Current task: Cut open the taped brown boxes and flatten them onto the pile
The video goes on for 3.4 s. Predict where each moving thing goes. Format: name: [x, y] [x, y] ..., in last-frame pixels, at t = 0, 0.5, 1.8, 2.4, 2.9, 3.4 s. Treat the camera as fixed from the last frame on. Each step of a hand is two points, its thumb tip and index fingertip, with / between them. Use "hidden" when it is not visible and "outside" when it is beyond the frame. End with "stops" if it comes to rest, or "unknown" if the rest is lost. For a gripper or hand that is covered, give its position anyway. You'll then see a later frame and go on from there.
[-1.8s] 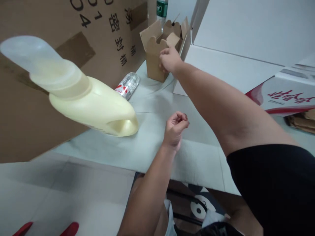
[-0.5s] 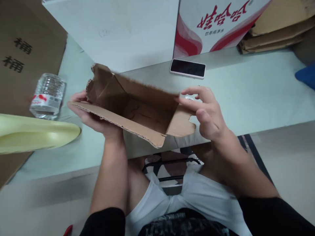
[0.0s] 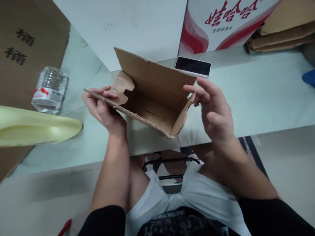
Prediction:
brown cardboard box: [150, 95] [146, 101] [170, 93] [167, 93] stops
white utility knife: [194, 98] [194, 98] [194, 98] [199, 102] [260, 68] [225, 139]
left hand: [94, 96]/[98, 96] [121, 94]/[107, 84] [149, 104]/[145, 104] [153, 115]/[158, 98] [153, 114]/[160, 98] [156, 116]/[164, 98]
right hand: [206, 113]/[191, 81] [184, 117]/[175, 102] [195, 112]/[183, 103] [196, 101]/[195, 93] [235, 80]/[237, 76] [188, 129]/[192, 127]

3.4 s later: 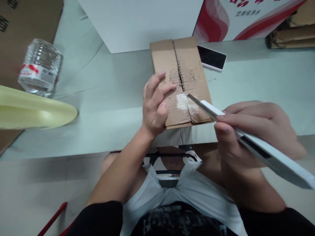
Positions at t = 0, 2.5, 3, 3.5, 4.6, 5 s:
brown cardboard box: [181, 83] [174, 74] [169, 101] [174, 126] [172, 120] [156, 89]
white utility knife: [251, 143] [212, 96] hidden hidden hidden [228, 103]
left hand: [165, 108]/[175, 89] [155, 111]/[142, 75] [115, 77]/[126, 84] [148, 84]/[151, 90] unknown
right hand: [204, 127]/[211, 125] [209, 102]/[211, 92] [234, 88]/[220, 84] [238, 110]/[205, 95] [220, 94]/[218, 76] [198, 103]/[201, 84]

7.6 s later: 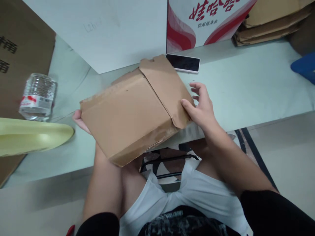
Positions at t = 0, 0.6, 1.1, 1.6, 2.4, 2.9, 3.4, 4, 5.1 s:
brown cardboard box: [138, 110] [140, 110] outside outside [252, 18] stops
brown cardboard box: hidden hidden [39, 45] [39, 45] [39, 45] [47, 53] [63, 54] [124, 104] [148, 119]
right hand: [181, 102]/[186, 87] [186, 104]/[183, 100] [310, 56]/[299, 67] unknown

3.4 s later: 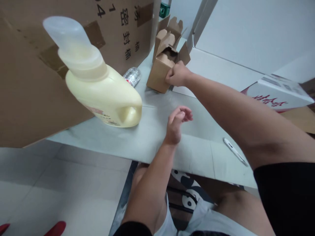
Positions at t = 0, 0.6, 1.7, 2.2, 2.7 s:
brown cardboard box: [165, 69] [208, 125] [213, 143] [220, 123] [224, 129]
left hand: [184, 113]/[188, 115] [181, 111]/[177, 99] [215, 123]/[206, 118] unknown
right hand: [166, 80]/[168, 81] [235, 154]/[238, 161] [257, 168]/[247, 146] [253, 159]/[255, 136] [254, 154]/[234, 140]

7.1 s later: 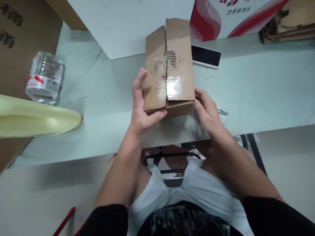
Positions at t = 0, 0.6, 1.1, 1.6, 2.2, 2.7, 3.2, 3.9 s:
brown cardboard box: [169, 69] [154, 70] [175, 72] [185, 68] [175, 71] [174, 73] [169, 77] [169, 89]
left hand: [166, 119]/[146, 72] [107, 85]/[127, 76] [142, 94]/[138, 89] [148, 93]/[152, 85] [152, 94]/[136, 69] [154, 100]/[148, 83] [148, 109]/[145, 98] [130, 99]/[128, 97]
right hand: [191, 101]/[186, 90] [182, 108]/[178, 110] unknown

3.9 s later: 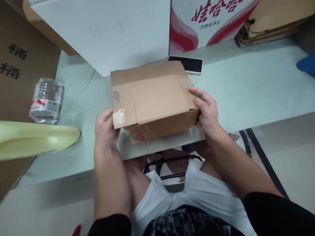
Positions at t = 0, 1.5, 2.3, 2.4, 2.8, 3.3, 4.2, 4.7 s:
brown cardboard box: [155, 100] [162, 124] [144, 86] [152, 86] outside outside [232, 3] [232, 3]
right hand: [193, 99]/[187, 91] [195, 104]/[191, 100] [186, 106]/[185, 106] [192, 100]/[194, 103] outside outside [87, 89]/[85, 89] unknown

